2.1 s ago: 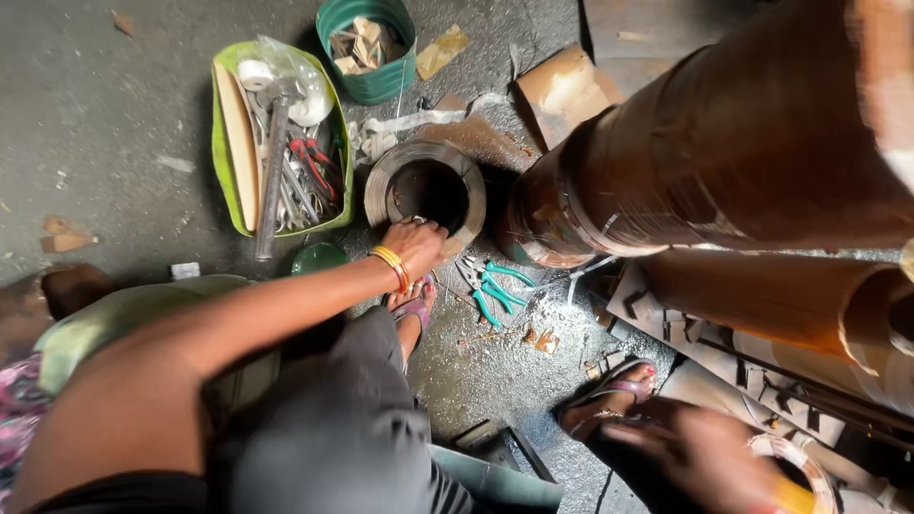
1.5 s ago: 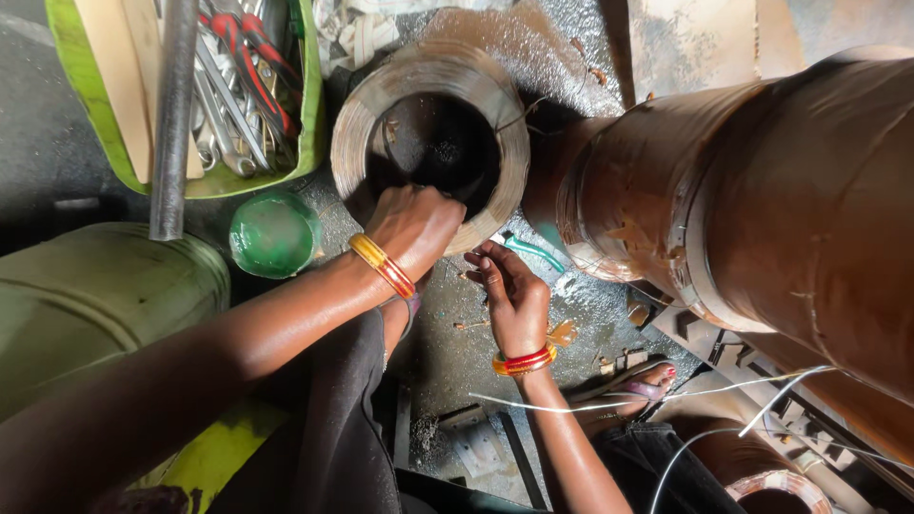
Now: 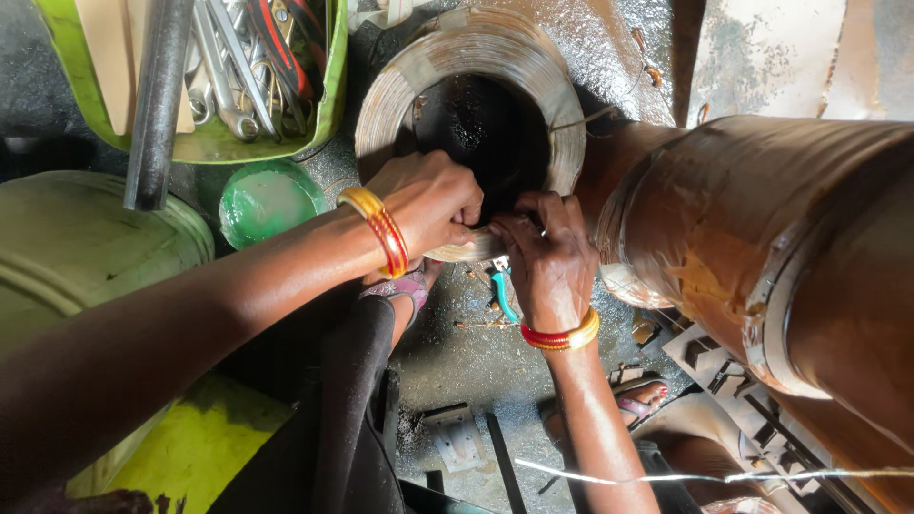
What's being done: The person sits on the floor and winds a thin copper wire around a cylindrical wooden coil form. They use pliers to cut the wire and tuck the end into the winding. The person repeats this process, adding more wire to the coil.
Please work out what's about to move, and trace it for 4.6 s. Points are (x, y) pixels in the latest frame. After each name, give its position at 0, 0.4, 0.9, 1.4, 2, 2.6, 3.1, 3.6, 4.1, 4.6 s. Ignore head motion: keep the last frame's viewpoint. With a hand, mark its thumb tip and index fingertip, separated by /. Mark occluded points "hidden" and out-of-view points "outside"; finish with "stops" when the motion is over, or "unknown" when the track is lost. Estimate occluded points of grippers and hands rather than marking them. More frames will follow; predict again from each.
paper-wrapped wire coil ring: (470, 146) (470, 134) (464, 144) (459, 142) (453, 141) (451, 136) stops
left hand: (467, 237)/(464, 220) (462, 204)/(464, 210) (452, 221)/(457, 223) (459, 224)/(459, 225) (468, 226)/(468, 222) (485, 220)/(487, 216) (474, 220)/(473, 218) (476, 216)/(476, 216) (474, 214)/(477, 208) (470, 222)/(467, 221)
right hand: (498, 227)/(503, 217) (503, 217)/(502, 201) (520, 222)/(522, 208) (518, 234)/(520, 217) (516, 229)/(517, 214) (516, 225)/(518, 212) (518, 222)/(519, 210) (518, 222)/(518, 210) (519, 220)/(520, 205) (521, 214)/(521, 200)

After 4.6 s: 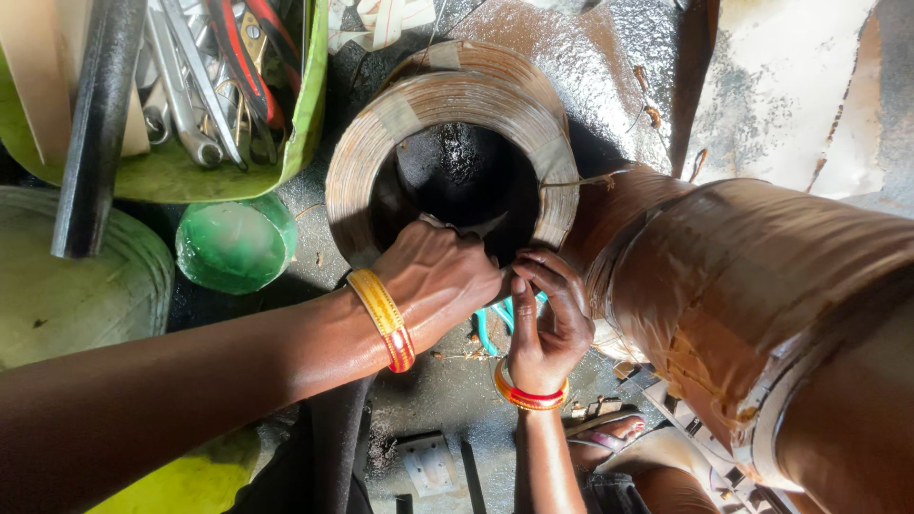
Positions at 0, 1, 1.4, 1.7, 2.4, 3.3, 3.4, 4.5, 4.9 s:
left hand: (465, 282)/(463, 281) (448, 272)/(455, 261) (449, 274)/(447, 271) (437, 274)/(442, 270) (449, 271)/(456, 267) (445, 271)/(451, 272) (444, 268)/(450, 272) (431, 315)/(444, 320) (458, 294)/(456, 294)
right hand: (519, 279)/(520, 266) (519, 278)/(528, 264) (516, 276)/(524, 265) (517, 280)/(524, 266) (517, 277)/(524, 265) (517, 280)/(522, 265) (517, 279)/(523, 265) (518, 277)/(532, 261) (527, 257)/(541, 237)

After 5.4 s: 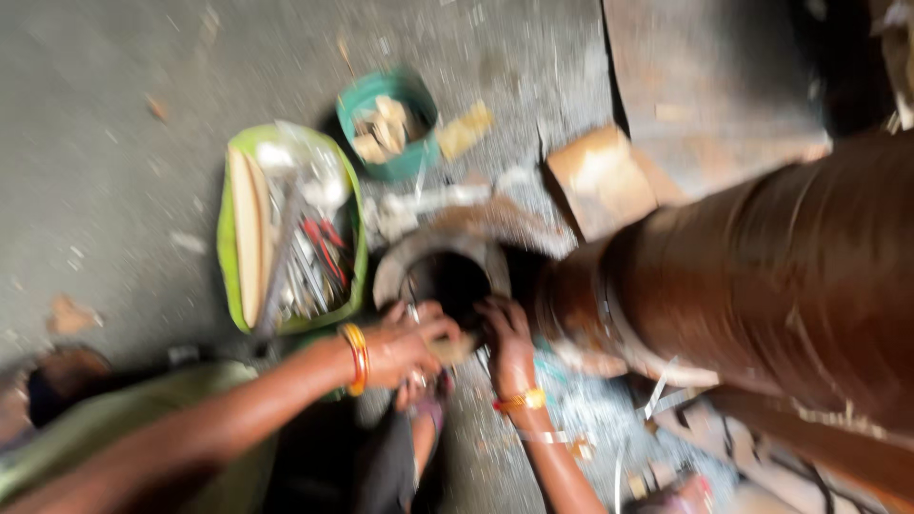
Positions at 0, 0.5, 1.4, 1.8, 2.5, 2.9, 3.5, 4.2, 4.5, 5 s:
paper-wrapped wire coil ring: (443, 293) (443, 287) (463, 288) (465, 288) (463, 285) (462, 285) (470, 278) stops
teal-handled cutting pliers: (550, 364) (550, 364) (521, 371) (514, 384) (504, 366) (522, 395) (510, 389) stops
left hand: (409, 386)/(418, 383) (412, 360)/(428, 337) (474, 246)/(494, 232) (463, 242)/(476, 241) (473, 230)/(472, 232) (467, 286)/(461, 233) (453, 336)/(458, 322) (468, 362)/(483, 327) (487, 366)/(509, 351) (504, 311)/(509, 314)
right hand: (490, 337)/(478, 309) (468, 374)/(455, 368) (507, 394)/(531, 357) (521, 397)/(528, 384) (486, 355)/(487, 340) (512, 400)/(521, 389) (513, 385)/(501, 386) (573, 374)/(558, 370) (562, 425)/(547, 416) (531, 368)/(525, 364)

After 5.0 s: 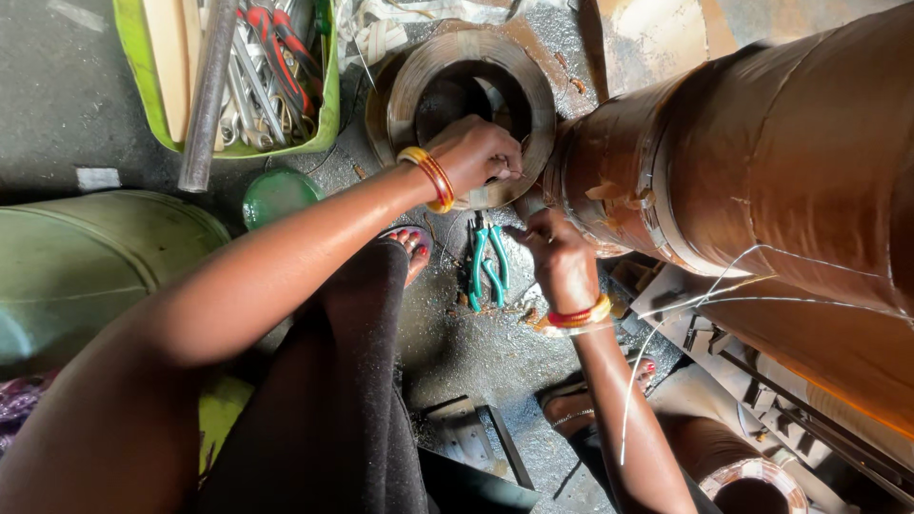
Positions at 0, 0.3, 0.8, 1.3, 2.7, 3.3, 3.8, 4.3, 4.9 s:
thin copper wire end: hidden (517, 189) (505, 185) (503, 166) (424, 239) (447, 215) (468, 192) (468, 208) (433, 240)
left hand: (505, 166)/(510, 170) (477, 168)/(489, 164) (466, 172)/(477, 170) (461, 180)/(471, 177) (331, 293)/(332, 285) (370, 211)/(392, 192) (444, 174)/(439, 162) (365, 184)/(368, 126) (401, 195)/(398, 183)
right hand: (525, 235)/(520, 229) (540, 218)/(521, 200) (539, 209)/(522, 190) (521, 203)/(502, 192) (494, 192)/(499, 178) (417, 226)/(396, 193) (514, 185)/(499, 141) (477, 208)/(465, 210) (456, 251)/(441, 258)

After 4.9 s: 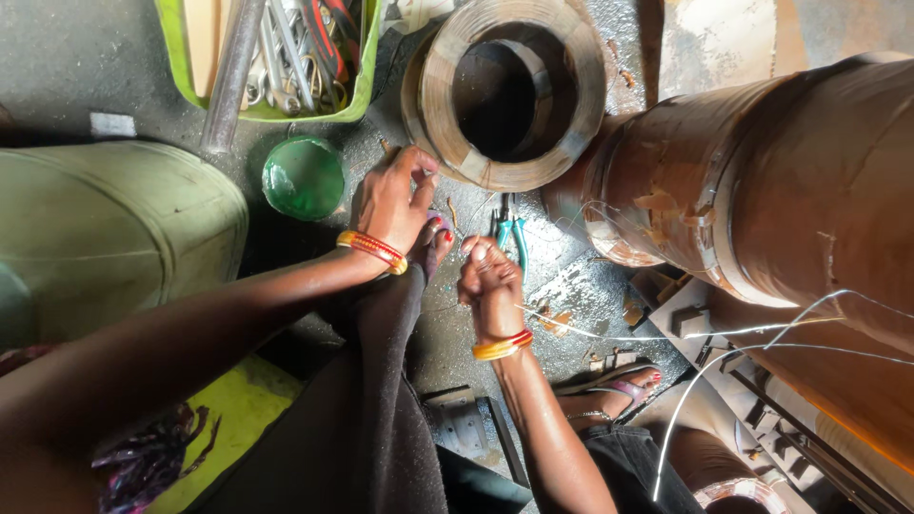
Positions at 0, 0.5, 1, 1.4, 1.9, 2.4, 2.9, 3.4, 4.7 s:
teal-handled cutting pliers: (511, 238) (511, 238) (521, 245) (540, 236) stops
thin copper wire end: (457, 231) (463, 236) (432, 212) (425, 200) (424, 208) hidden hidden hidden (446, 230)
left hand: (429, 180)/(427, 167) (445, 230)/(458, 214) (424, 240)/(441, 220) (412, 234)/(433, 210) (389, 236)/(422, 209) (427, 243)/(455, 220) (419, 235)/(448, 209) (415, 235)/(433, 212) (413, 276)/(429, 269)
right hand: (480, 246)/(464, 251) (476, 278)/(477, 265) (501, 258)/(538, 216) (527, 411)/(527, 412) outside/(486, 466) (564, 367)/(544, 332) outside unknown

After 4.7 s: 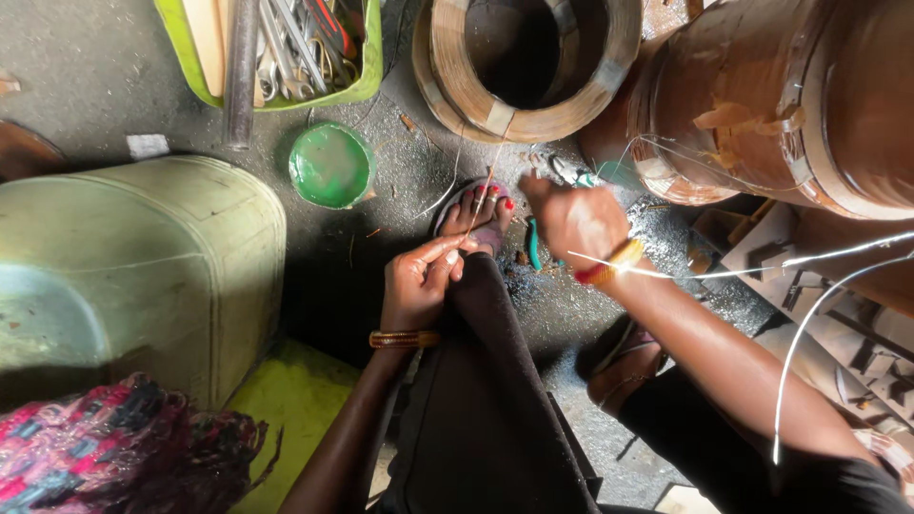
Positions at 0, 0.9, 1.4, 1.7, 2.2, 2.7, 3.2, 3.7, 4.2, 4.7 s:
thin copper wire end: (483, 196) (482, 208) (490, 203) (483, 209) (482, 214) (486, 185) (495, 197) (507, 214) (497, 203) (499, 207)
flat metal scraping blade: hidden (523, 218) (464, 252) (453, 252) (493, 225) (500, 174) (485, 209) (523, 190) (513, 139) (519, 186)
left hand: (454, 249)/(470, 240) (460, 264)/(475, 256) (467, 272)/(480, 265) (462, 276)/(473, 270) (462, 283)/(473, 280) (417, 249)/(430, 227) (484, 276)/(498, 284) (500, 271)/(529, 263) (497, 272)/(525, 270) (492, 270)/(519, 262)
right hand: (537, 205)/(526, 191) (543, 216)/(521, 197) (541, 255)/(521, 235) (533, 254)/(517, 236) (534, 241)/(506, 228) (533, 208)/(545, 212) (546, 221)/(555, 221) (562, 211)/(554, 208) (569, 184)/(567, 180) (557, 219)/(562, 222)

